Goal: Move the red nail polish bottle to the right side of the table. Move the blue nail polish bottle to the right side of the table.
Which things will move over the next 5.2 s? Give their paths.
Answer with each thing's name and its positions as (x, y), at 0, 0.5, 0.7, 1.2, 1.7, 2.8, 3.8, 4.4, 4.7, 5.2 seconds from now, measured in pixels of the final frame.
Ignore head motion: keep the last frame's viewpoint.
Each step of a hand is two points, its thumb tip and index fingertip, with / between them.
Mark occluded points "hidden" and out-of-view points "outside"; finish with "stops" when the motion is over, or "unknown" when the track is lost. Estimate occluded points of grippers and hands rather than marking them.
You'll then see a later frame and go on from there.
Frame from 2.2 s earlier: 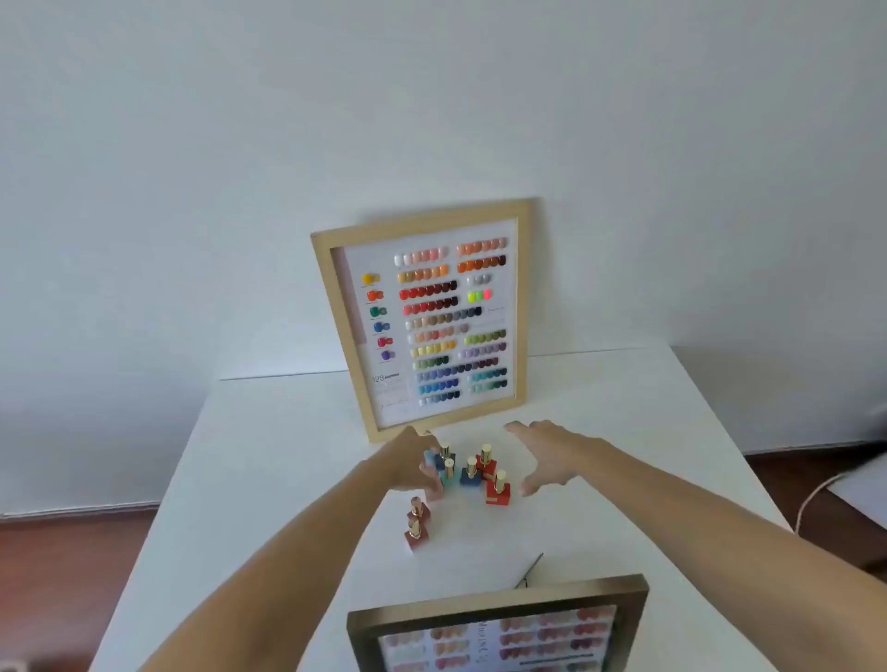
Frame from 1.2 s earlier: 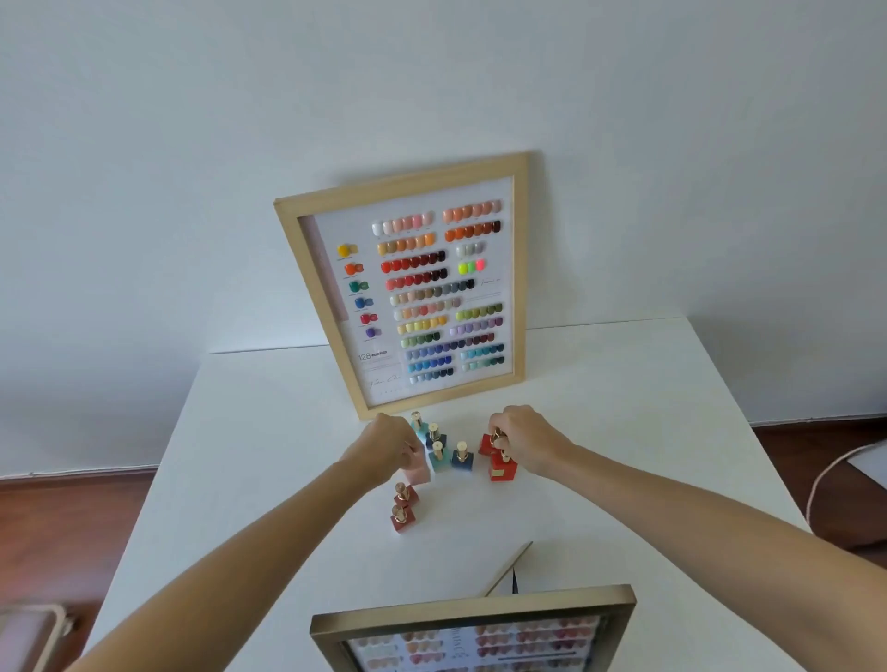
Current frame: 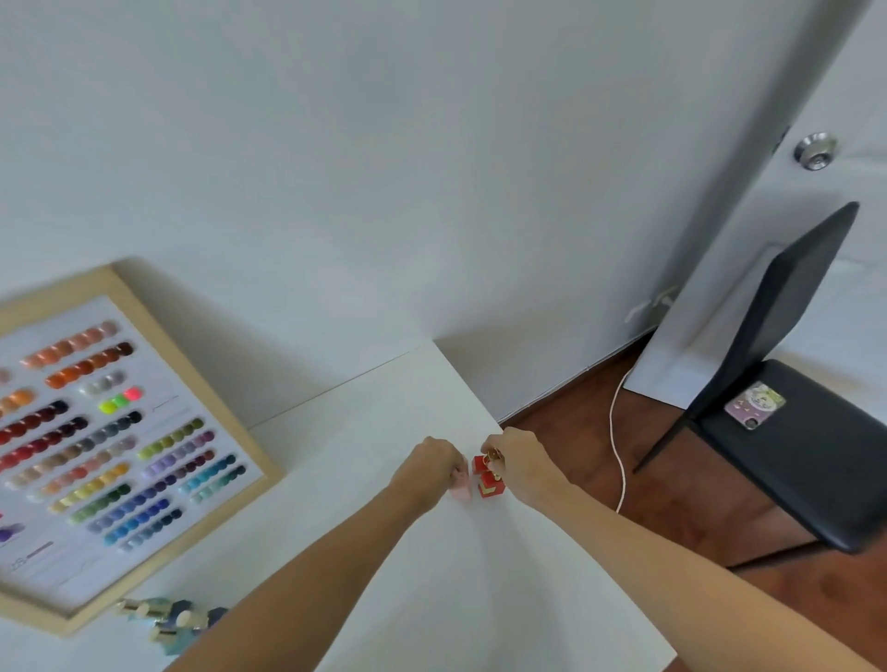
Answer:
light pink nail polish bottles: (462, 484) (465, 485) (464, 481) (459, 466) stops
dusty rose nail polish bottles: outside outside outside outside outside outside (438, 540) (480, 523) stops
teal nail polish bottle: (179, 634) (179, 634) (179, 634) (179, 634) (179, 634) (196, 639) (500, 516) (500, 505) stops
navy blue nail polish bottle: (207, 619) (207, 619) (207, 619) (207, 619) (207, 619) (227, 630) (523, 535) (521, 523) stops
left hand: (442, 474)/(453, 483) (461, 465)/(465, 465) (467, 472)/(471, 446) (340, 537)/(336, 490) outside outside (431, 535)/(440, 528) (488, 516)/(491, 506) (491, 516)/(493, 502) (483, 528)/(497, 498)
right hand: (496, 459)/(485, 448) (489, 465)/(479, 446) (487, 472)/(478, 441) (430, 485)/(419, 457) (235, 600)/(210, 579) (191, 627)/(195, 625) (518, 514)/(513, 506) (520, 514)/(514, 494) (513, 510)/(509, 494) (511, 502)/(510, 483)

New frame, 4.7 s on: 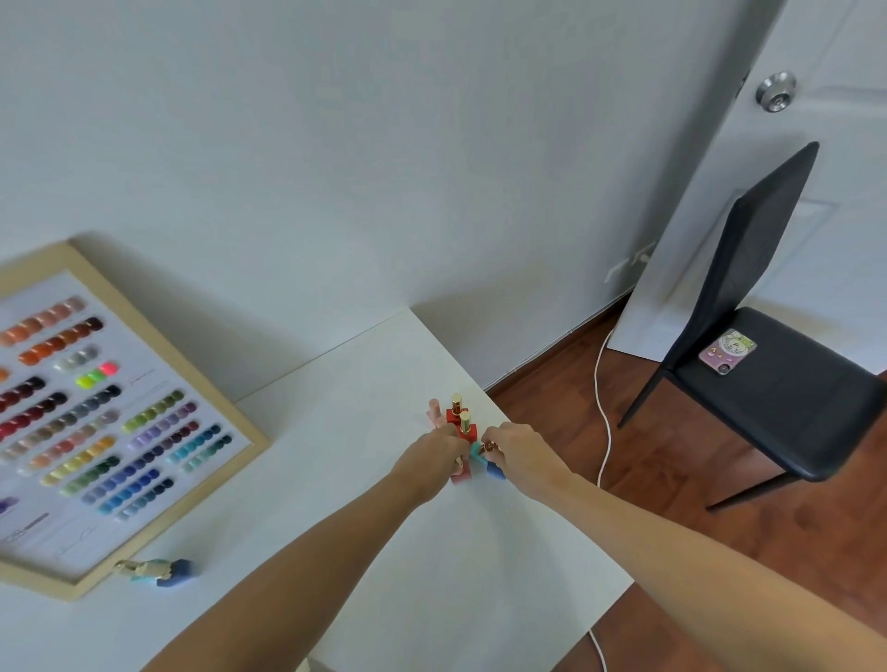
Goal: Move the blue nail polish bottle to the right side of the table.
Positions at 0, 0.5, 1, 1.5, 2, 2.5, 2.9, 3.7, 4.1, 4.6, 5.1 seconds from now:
teal nail polish bottle: (141, 569) (141, 569) (141, 569) (141, 569) (141, 577) (156, 565) (279, 503) (468, 501) (471, 488) (467, 492) (451, 529)
navy blue nail polish bottle: (173, 572) (173, 572) (173, 572) (173, 572) (166, 574) (196, 560) (319, 501) (492, 492) (489, 484) (489, 489) (476, 525)
left hand: (467, 462)/(469, 450) (458, 472)/(471, 444) (289, 460)/(295, 423) (97, 576)/(105, 542) (120, 575)/(128, 558) (140, 553)/(151, 540) (274, 489)/(276, 485) (470, 493)/(469, 481) (474, 484)/(471, 474) (466, 480)/(458, 458) (317, 516)/(316, 488)
right hand: (487, 455)/(484, 442) (483, 446)/(483, 430) (371, 422)/(372, 418) (192, 530)/(192, 514) (142, 577)/(149, 553) (189, 546)/(196, 546) (322, 490)/(326, 489) (500, 485)/(500, 483) (487, 480)/(488, 470) (486, 476)/(490, 462) (402, 515)/(404, 515)

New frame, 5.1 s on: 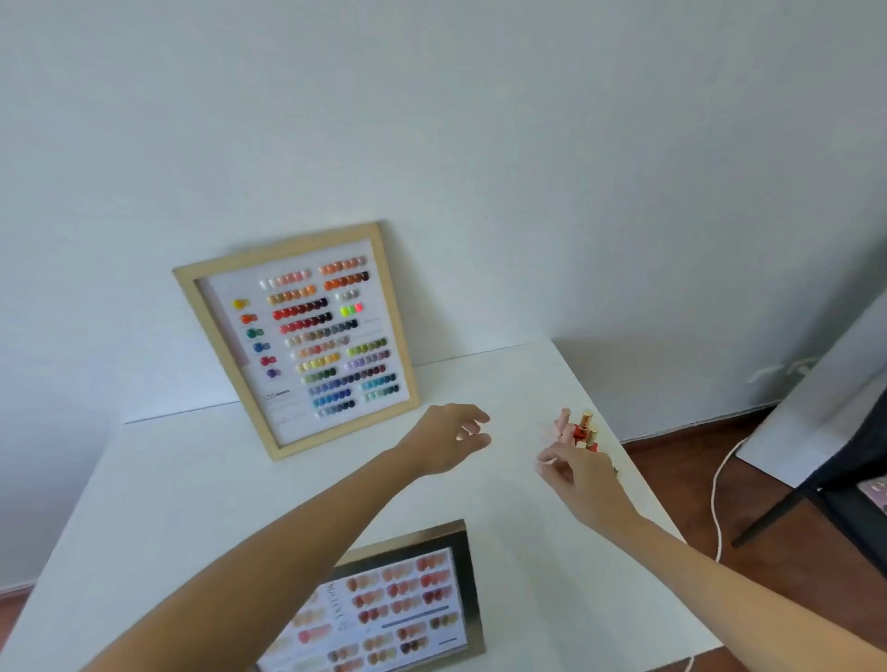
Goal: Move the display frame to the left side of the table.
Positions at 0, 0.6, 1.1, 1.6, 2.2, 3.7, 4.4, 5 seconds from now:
small bronze display frame: (377, 610) (377, 610) (392, 594) (360, 569) (188, 575) (111, 562) (92, 558) (92, 558)
left hand: (489, 435)/(486, 421) (191, 565)/(211, 540) (223, 652)/(201, 599) (193, 637)/(163, 589) outside outside outside (201, 413)/(162, 372)
right hand: (541, 467)/(542, 469) (466, 536)/(462, 490) (456, 587)/(460, 519) (426, 541)/(418, 479) (243, 512)/(209, 455) (161, 502)/(135, 448) (169, 491)/(146, 431) (358, 388)/(353, 335)

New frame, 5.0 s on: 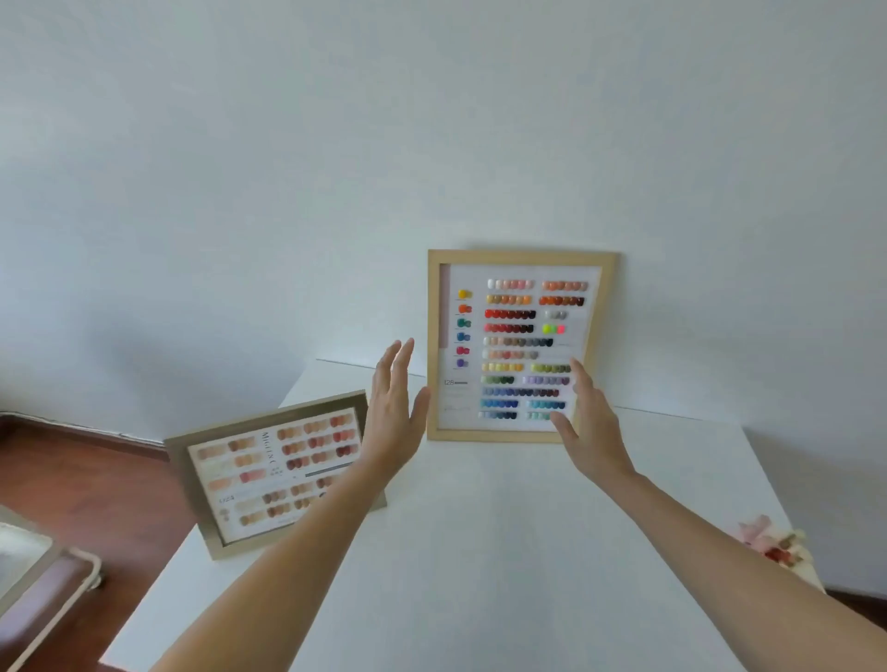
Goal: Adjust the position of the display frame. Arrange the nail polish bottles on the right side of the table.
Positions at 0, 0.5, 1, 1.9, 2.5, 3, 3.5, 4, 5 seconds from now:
red nail polish bottles: (783, 551) (783, 551) (783, 551) (783, 551) (783, 551) (783, 551) (783, 551) (783, 549) (774, 462)
dusty rose nail polish bottles: (758, 586) (758, 586) (758, 586) (758, 586) (758, 586) (758, 586) (758, 586) (767, 570) (718, 448)
large wooden display frame: (514, 348) (514, 348) (511, 337) (529, 337) (515, 335) stops
left hand: (426, 383)/(409, 338) (427, 353)/(417, 312) (435, 341)/(428, 306) (453, 333)/(448, 297) (474, 347)/(466, 303) (652, 455)/(652, 419) (767, 576)/(781, 560) (779, 589)/(788, 588) (714, 441)/(718, 443)
right hand: (555, 409)/(570, 357) (587, 370)/(607, 326) (580, 367)/(599, 314) (599, 366)/(617, 316) (642, 388)/(675, 334) (886, 517)/(871, 493) (855, 583)/(856, 570) (784, 557)/(780, 521) (791, 456)/(782, 445)

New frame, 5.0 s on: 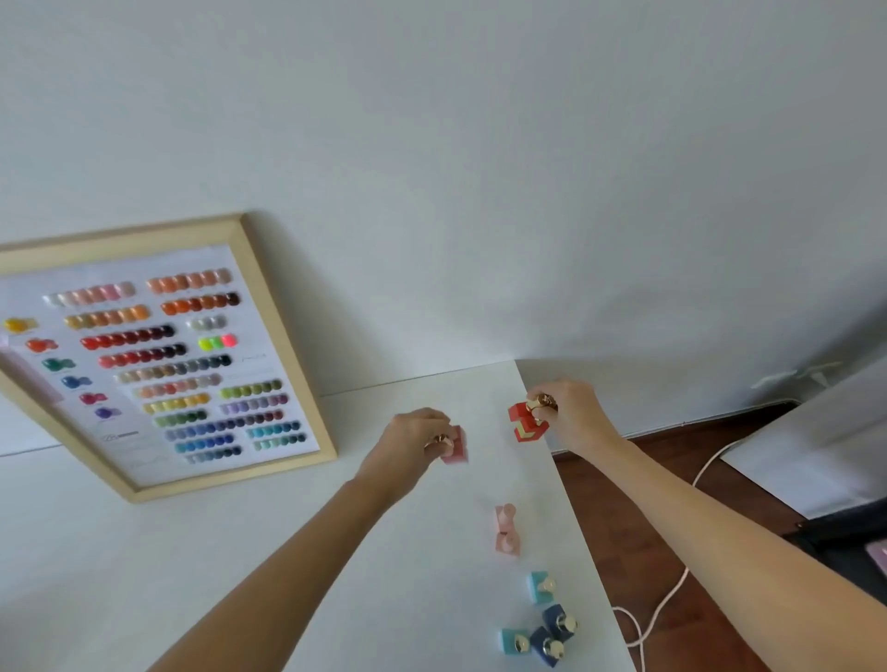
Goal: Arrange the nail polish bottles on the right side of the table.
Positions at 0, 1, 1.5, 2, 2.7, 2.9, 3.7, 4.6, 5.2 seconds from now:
red nail polish bottles: (528, 421) (494, 367) stops
light pink nail polish bottles: (506, 529) (506, 529) (506, 529) (506, 529) (506, 529) (506, 537) (500, 551) (454, 563) (427, 446)
dusty rose nail polish bottles: (453, 445) (479, 370) stops
teal nail polish bottle: (541, 586) (541, 586) (541, 586) (541, 586) (541, 586) (540, 587) (525, 604) (514, 609) (472, 439)
teal nail polish bottle: (514, 641) (514, 641) (514, 641) (514, 641) (514, 641) (514, 641) (514, 641) (505, 630) (470, 459)
left hand: (444, 439)/(452, 438) (473, 369)/(486, 352) (482, 381)/(474, 372) (481, 391)/(459, 377) (498, 515)/(524, 490) (500, 518)/(518, 510) (494, 538)/(506, 527) (447, 551)/(457, 538) (419, 436)/(429, 429)
right hand: (541, 411)/(534, 399) (505, 368)/(496, 341) (507, 379)/(500, 376) (514, 386)/(513, 383) (578, 573)/(551, 559) (547, 611)/(540, 580) (539, 613)/(525, 590) (524, 623)/(522, 620) (483, 445)/(478, 443)

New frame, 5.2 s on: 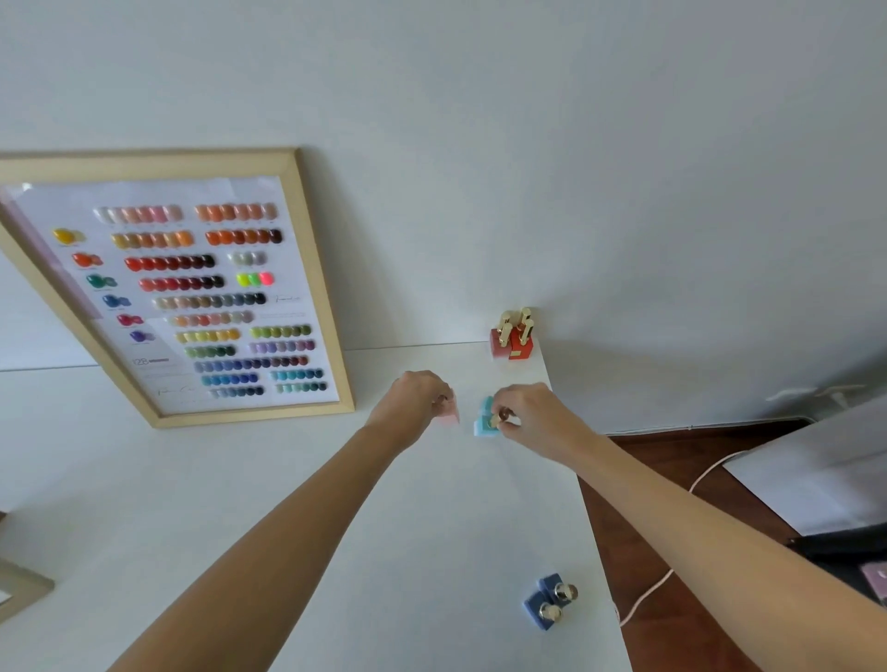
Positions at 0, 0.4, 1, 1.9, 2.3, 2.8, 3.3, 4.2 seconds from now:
light pink nail polish bottles: (446, 409) (449, 367) (463, 350) (460, 346) stops
teal nail polish bottle: (491, 409) (476, 350) (480, 338) stops
teal nail polish bottle: (486, 427) (474, 365) (480, 353) stops
navy blue nail polish bottle: (543, 610) (543, 610) (543, 610) (543, 610) (543, 610) (543, 610) (543, 610) (503, 590)
left hand: (440, 398)/(450, 392) (436, 360)/(452, 356) (451, 348)/(458, 345) (474, 362)/(447, 353) (476, 361)/(459, 358) (470, 377)/(447, 357) (500, 517)/(508, 490) (508, 593)/(508, 591)
right hand: (503, 415)/(498, 412) (492, 353)/(483, 351) (494, 334)/(491, 342) (517, 359)/(531, 336) (521, 354)/(519, 351) (531, 380)/(533, 375) (562, 482)/(553, 472) (559, 609)/(556, 595)

